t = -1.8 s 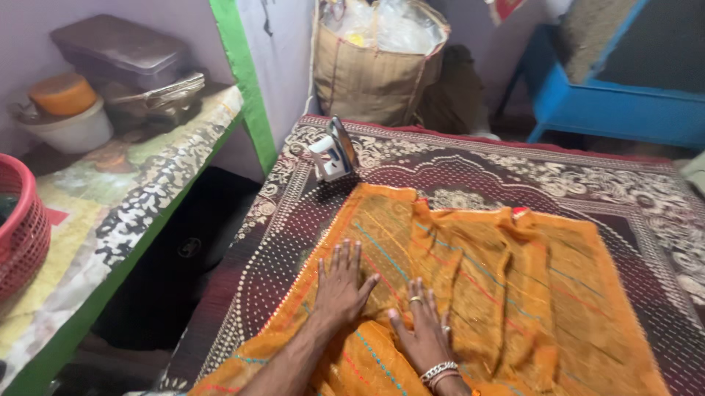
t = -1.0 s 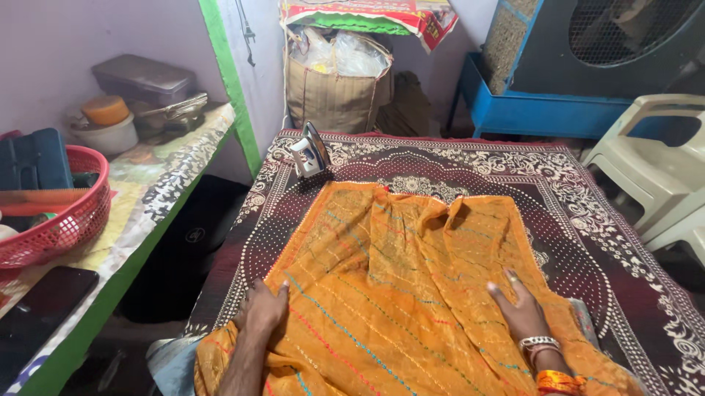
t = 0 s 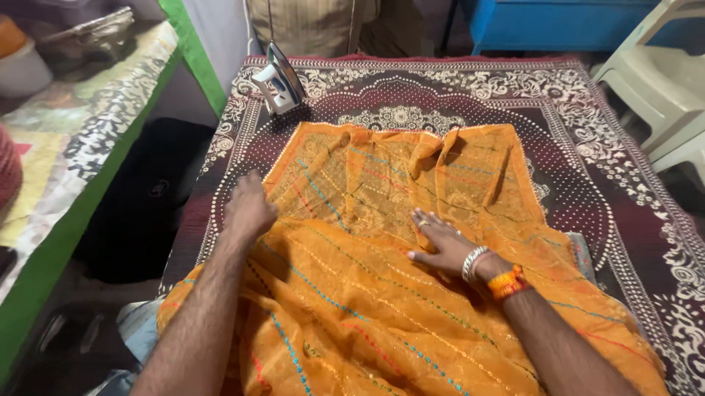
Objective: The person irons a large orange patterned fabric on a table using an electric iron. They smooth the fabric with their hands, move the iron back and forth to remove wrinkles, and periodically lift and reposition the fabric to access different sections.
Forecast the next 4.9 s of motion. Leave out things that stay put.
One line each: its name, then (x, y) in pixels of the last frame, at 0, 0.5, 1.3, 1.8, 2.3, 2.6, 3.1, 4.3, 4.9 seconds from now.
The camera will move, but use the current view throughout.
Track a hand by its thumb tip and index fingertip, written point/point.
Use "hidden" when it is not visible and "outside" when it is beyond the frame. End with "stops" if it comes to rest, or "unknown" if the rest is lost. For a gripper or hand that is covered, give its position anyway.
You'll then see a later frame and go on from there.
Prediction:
orange patterned fabric: (402, 270) (397, 234) (401, 263) (396, 247) (398, 196) (391, 186) (371, 167) (360, 160) (355, 147)
left hand: (269, 209)/(248, 173) (318, 212)/(289, 187) (316, 289)/(286, 231) (305, 217)/(279, 199) (296, 145)/(275, 142) (281, 131)/(277, 132) (221, 108)/(215, 108) (307, 128)/(303, 127) (274, 65)/(266, 75)
right hand: (411, 256)/(417, 215) (443, 219)/(466, 195) (398, 289)/(396, 237) (432, 218)/(421, 220) (465, 157)/(484, 152) (465, 148)/(477, 146) (514, 105)/(523, 113) (378, 176)/(387, 151) (379, 177)/(383, 149)

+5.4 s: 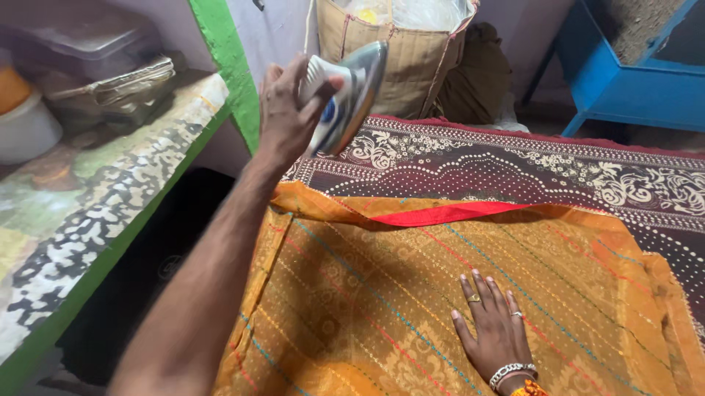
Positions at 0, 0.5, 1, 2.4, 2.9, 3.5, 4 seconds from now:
white electric iron: (339, 99) (346, 246) (351, 200) (349, 233) (356, 260) (383, 290) (404, 308)
left hand: (338, 85)/(316, 71) (379, 232)/(358, 216) (369, 182)/(349, 174) (366, 206)/(346, 201) (370, 230)/(351, 228) (404, 257)/(383, 246) (422, 279)/(404, 267)
right hand: (455, 315)/(466, 275) (456, 314)/(466, 272) (456, 314)/(466, 272) (457, 312)/(472, 271) (457, 312)/(472, 272) (462, 314)/(475, 274) (468, 313)/(487, 275)

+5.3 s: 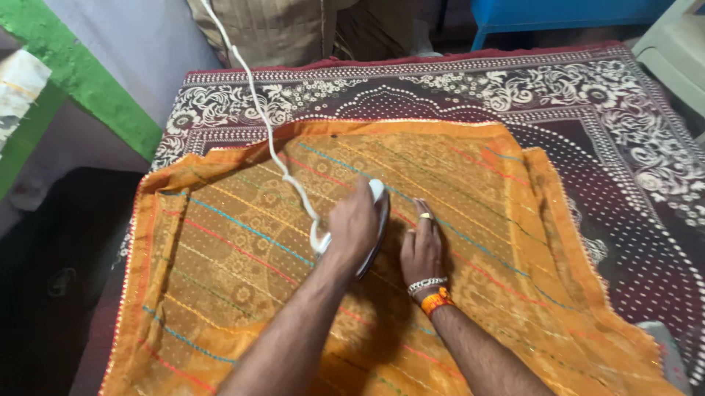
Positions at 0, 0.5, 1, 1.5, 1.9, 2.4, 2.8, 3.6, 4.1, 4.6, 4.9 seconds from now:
orange patterned fabric: (358, 275) (358, 275) (358, 275) (358, 275) (360, 266) (353, 264) (381, 256) stops
white electric iron: (367, 229) (376, 200) (393, 251) (428, 237) (441, 209) (436, 264) (471, 198) (491, 191) (488, 242) (516, 234) (533, 211)
left hand: (382, 196)/(367, 192) (382, 163)/(372, 161) (407, 219)/(390, 218) (441, 205)/(428, 197) (456, 174)/(440, 174) (450, 231)/(432, 227) (482, 162)/(467, 161) (503, 158)/(491, 157) (508, 207)/(489, 200) (536, 203)/(518, 193) (558, 180)/(540, 176)
right hand: (413, 227)/(420, 195) (462, 229)/(469, 199) (462, 228)/(483, 199) (478, 220)/(489, 193) (553, 207)/(572, 196) (604, 179)/(609, 184) (658, 180)/(675, 170) (567, 214)/(592, 190) (561, 231)/(567, 195) (587, 227)/(596, 200) (621, 227)/(626, 207)

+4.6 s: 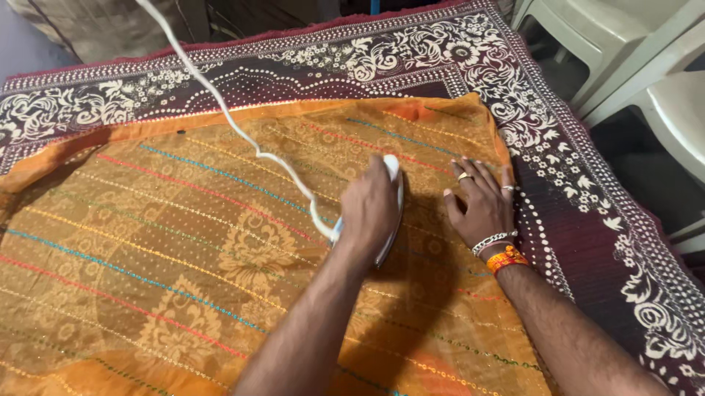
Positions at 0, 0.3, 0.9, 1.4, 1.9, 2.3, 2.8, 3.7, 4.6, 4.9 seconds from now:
orange patterned fabric: (264, 259) (264, 259) (273, 257) (269, 255) (277, 253) (285, 252) (303, 248) (330, 250) (244, 281) (244, 281)
white electric iron: (380, 211) (398, 184) (421, 206) (427, 214) (443, 173) (449, 201) (474, 179) (390, 239) (347, 198) (304, 244)
left hand: (394, 177)/(378, 169) (415, 148)/(399, 147) (442, 169)/(425, 167) (453, 178)/(436, 171) (462, 141)/(448, 136) (474, 167)/(457, 161) (503, 150)/(487, 142) (407, 207)/(383, 198) (364, 160)/(338, 153) (317, 206)/(288, 201)
right hand: (448, 191)/(454, 163) (478, 186)/(482, 165) (501, 187)/(512, 163) (499, 166)/(507, 169) (493, 172)/(521, 167) (510, 167)/(537, 165) (537, 171)/(550, 168) (469, 191)/(477, 182) (393, 203)/(411, 165) (391, 203)/(410, 164)

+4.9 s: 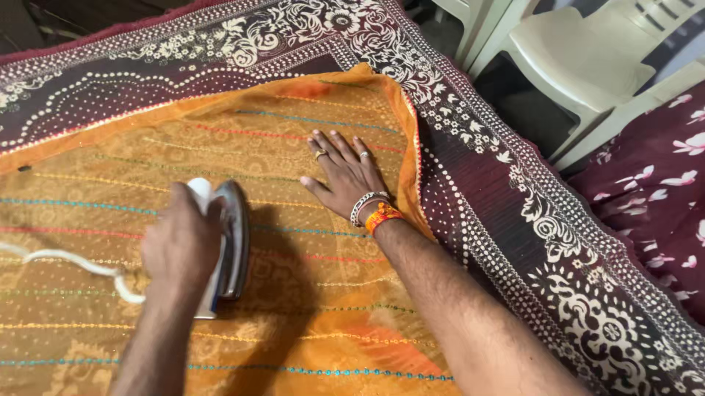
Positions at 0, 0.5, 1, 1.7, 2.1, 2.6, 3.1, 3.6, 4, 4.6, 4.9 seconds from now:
white electric iron: (218, 244) (194, 240) (181, 215) (107, 260) (191, 209) (158, 264) (110, 270) outside outside outside outside
left hand: (221, 202)/(187, 203) (191, 202)/(170, 202) (178, 171)/(155, 175) (81, 221)/(52, 214) (164, 156)/(183, 170) (144, 231)/(133, 229) (90, 227)/(91, 236) outside outside outside outside
right hand: (302, 180)/(312, 136) (301, 170)/(301, 129) (251, 188)/(255, 156) (241, 199)/(246, 163) (249, 189)/(249, 155) (236, 199)/(245, 157) (260, 207)/(216, 166) (119, 275)/(121, 227) (97, 285)/(83, 243) (3, 343)/(2, 288) (7, 341)/(1, 289)

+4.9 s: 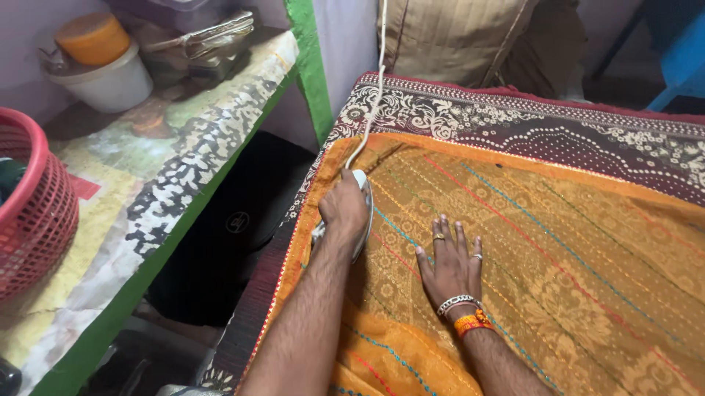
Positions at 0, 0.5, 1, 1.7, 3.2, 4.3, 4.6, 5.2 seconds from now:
orange patterned fabric: (490, 291) (483, 286) (516, 305) (531, 296) (527, 307) (524, 276) stops
white electric iron: (352, 216) (387, 255) (381, 251) (362, 227) (346, 201) (373, 115) (377, 123) (377, 126)
left hand: (357, 185)/(345, 179) (401, 225)/(378, 215) (394, 222)/(368, 216) (367, 198)/(357, 197) (351, 177)/(330, 189) (349, 106)/(354, 119) (359, 123)/(356, 126) (369, 124)/(354, 129)
right hand: (420, 251)/(439, 221) (468, 257)/(481, 227) (442, 225)/(451, 197) (435, 235)/(451, 212) (463, 241)/(463, 235) (514, 241)/(517, 248) (499, 234)/(505, 240) (459, 236)/(469, 241)

